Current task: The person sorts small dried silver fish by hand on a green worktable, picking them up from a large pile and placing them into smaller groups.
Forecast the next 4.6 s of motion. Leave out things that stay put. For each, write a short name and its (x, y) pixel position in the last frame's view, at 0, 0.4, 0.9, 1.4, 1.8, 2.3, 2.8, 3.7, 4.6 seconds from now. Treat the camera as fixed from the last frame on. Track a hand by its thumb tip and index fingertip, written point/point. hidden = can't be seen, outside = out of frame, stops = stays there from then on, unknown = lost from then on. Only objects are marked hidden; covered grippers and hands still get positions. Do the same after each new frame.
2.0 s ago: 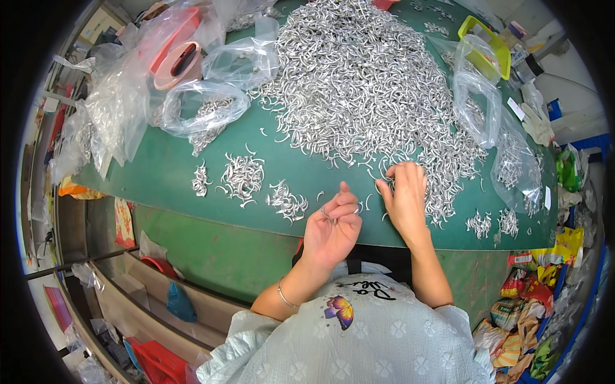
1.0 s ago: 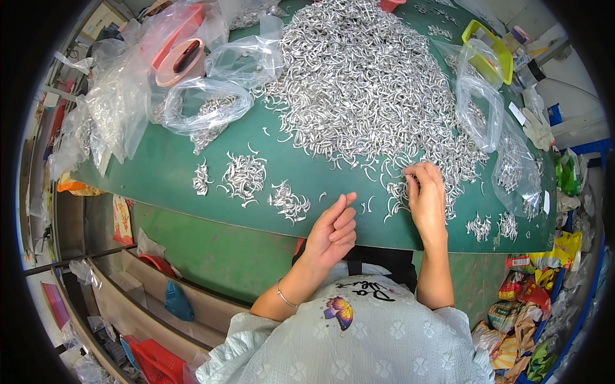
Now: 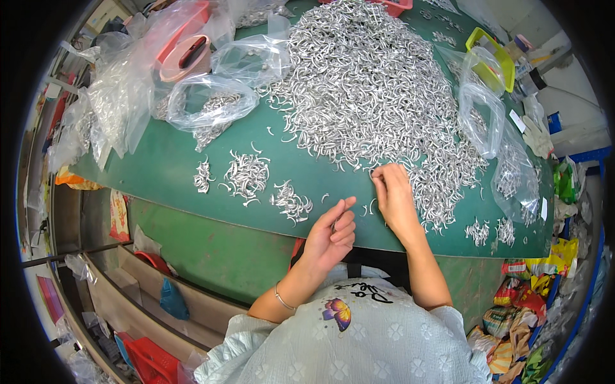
small bunch of curved silver pieces: (334, 228) (333, 228) (335, 226) (336, 225) (336, 224) (335, 231) (334, 232) (337, 227) (353, 270)
left hand: (337, 201)/(352, 198) (337, 201)/(352, 198) (339, 201)/(354, 197) (339, 201)/(354, 198) (338, 200)/(354, 197) (341, 203)/(355, 197) (339, 206)/(351, 195) (343, 205)/(352, 192) (362, 257)/(375, 256)
right hand: (376, 179)/(377, 175) (370, 179)/(376, 176) (373, 178)/(375, 171) (377, 181)/(380, 169) (391, 168)/(389, 165) (372, 182)/(378, 179) (377, 178)/(381, 171) (380, 193)/(381, 184) (377, 206)/(377, 198)

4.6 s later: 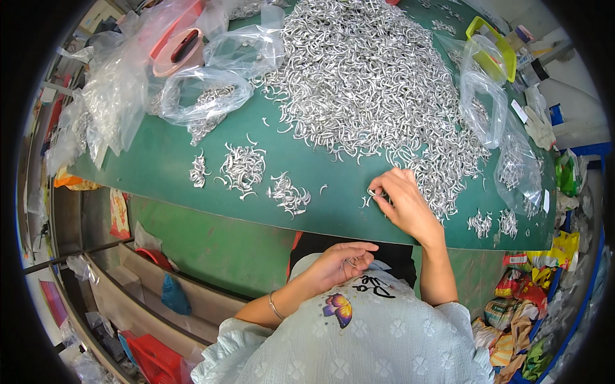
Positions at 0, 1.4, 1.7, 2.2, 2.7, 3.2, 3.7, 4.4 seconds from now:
small bunch of curved silver pieces: (354, 263) (343, 248) (338, 254) (339, 256) (344, 256) (349, 257) (344, 255) (340, 256)
few curved silver pieces: (379, 194) hidden hidden (500, 212) (509, 220) (345, 199) (263, 163) hidden
left hand: (363, 250)/(375, 248) (351, 242)/(362, 239) (347, 243)/(357, 241) (347, 243)/(358, 241) (352, 244)/(363, 242) (360, 246)/(372, 244) (353, 245)/(366, 241) (349, 239)/(347, 246)
right hand: (378, 197)/(377, 189) (370, 196)/(364, 188) (364, 195)/(362, 187) (497, 215)/(500, 208) (507, 218)/(506, 208) (349, 204)/(333, 182) (261, 168)/(264, 145) (228, 182)/(243, 143)

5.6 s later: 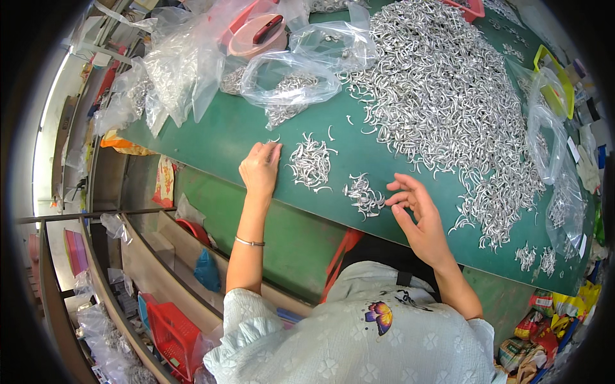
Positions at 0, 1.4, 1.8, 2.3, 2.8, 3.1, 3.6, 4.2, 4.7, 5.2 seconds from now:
small bunch of curved silver pieces: hidden (436, 219) (529, 273) (551, 268) hidden hidden hidden hidden hidden hidden
handful of curved silver pieces: hidden hidden hidden (484, 221) (478, 217) (459, 213) (455, 211) (451, 203) hidden hidden
small bunch of curved silver pieces: hidden hidden hidden hidden hidden hidden hidden hidden (433, 230) (422, 248)
left hand: (278, 144)/(274, 145) (438, 222)/(451, 195) (431, 213)/(441, 190) (447, 234)/(467, 216) (457, 231)/(475, 215) (439, 210)/(455, 194) (438, 220)/(458, 190) (445, 172)/(455, 164) (429, 232)/(439, 220) (428, 231)/(438, 234)
right hand: (393, 208)/(394, 175) (441, 195)/(424, 181) (545, 258)/(539, 253) (556, 258)/(559, 256) (465, 231)/(486, 211) (449, 227)/(467, 200) (445, 233)/(464, 188) (497, 195)/(501, 189) (456, 224)/(461, 217) (441, 241)/(446, 234)

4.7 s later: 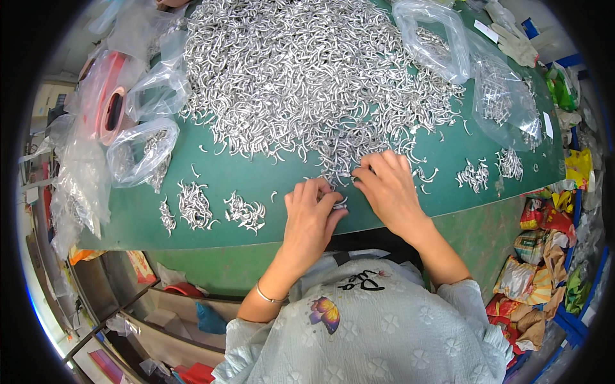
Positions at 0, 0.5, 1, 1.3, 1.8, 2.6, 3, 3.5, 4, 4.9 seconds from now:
small bunch of curved silver pieces: (337, 204) (334, 230) (339, 228) (354, 241) (350, 237) (348, 236) (345, 237) (347, 237) (346, 234) (341, 227)
left hand: (336, 208)/(337, 193) (329, 211)/(346, 205) (331, 208)/(351, 199) (360, 228)/(378, 219) (353, 213)/(376, 213) (354, 216)/(372, 211) (351, 217)/(369, 211) (351, 217)/(369, 212) (349, 216)/(368, 210) (343, 211)/(358, 193)
right hand: (362, 185)/(362, 176) (347, 215)/(347, 207) (354, 223)/(356, 216) (399, 177)/(404, 171) (391, 182)/(392, 174) (381, 194)/(389, 190) (398, 186)/(405, 182) (389, 191)/(394, 188) (400, 193)/(400, 186) (397, 170)/(398, 167)

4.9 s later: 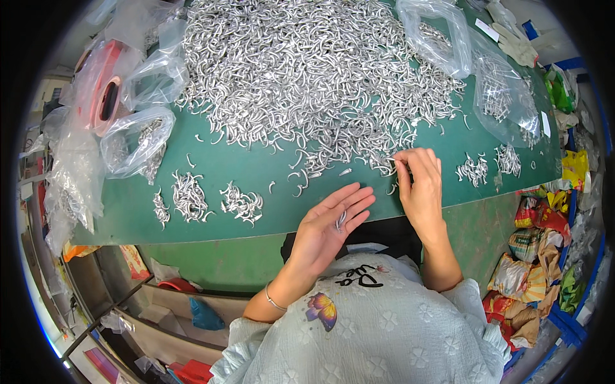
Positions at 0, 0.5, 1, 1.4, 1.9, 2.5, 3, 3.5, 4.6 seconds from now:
small bunch of curved silver pieces: (340, 220) (327, 202) (338, 214) (339, 221) (340, 221) (352, 209) (340, 221) (328, 225) (317, 224)
left hand: (342, 203)/(358, 185) (336, 207)/(344, 182) (332, 205)/(345, 187) (334, 206)/(350, 195) (335, 205)/(352, 194) (341, 193)/(364, 185) (339, 202)/(358, 191) (332, 199)/(349, 194) (337, 210)/(339, 194)
right hand: (397, 162)/(398, 160) (387, 171)/(391, 167) (388, 173)/(387, 167) (390, 174)/(388, 166) (402, 169)/(400, 162) (366, 207)/(365, 202) (387, 165)/(393, 152) (392, 182)/(397, 173) (363, 194)/(368, 187)

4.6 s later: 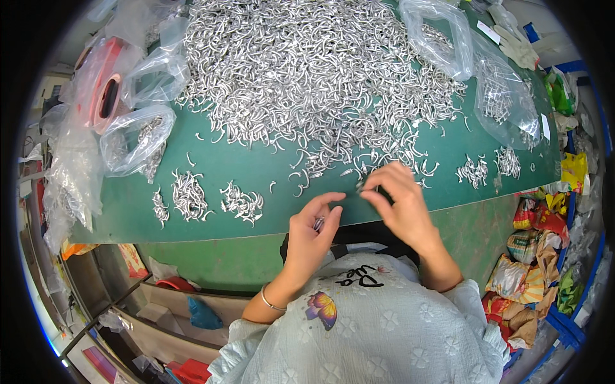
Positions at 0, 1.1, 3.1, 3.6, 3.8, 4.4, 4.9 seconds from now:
small bunch of curved silver pieces: (318, 224) hidden hidden hidden hidden (325, 199) (325, 199)
left hand: (338, 210)/(340, 194) (337, 208)/(331, 191) (338, 212)/(340, 196) (328, 208)/(331, 196) (340, 215)/(344, 202) (370, 216)/(373, 198) (360, 214)/(361, 200)
right hand: (364, 194)/(369, 188) (378, 166)/(379, 161) (443, 172)/(446, 163) (381, 201)/(385, 195) (387, 196)/(390, 186) (389, 199)/(389, 191) (394, 209)/(389, 200)

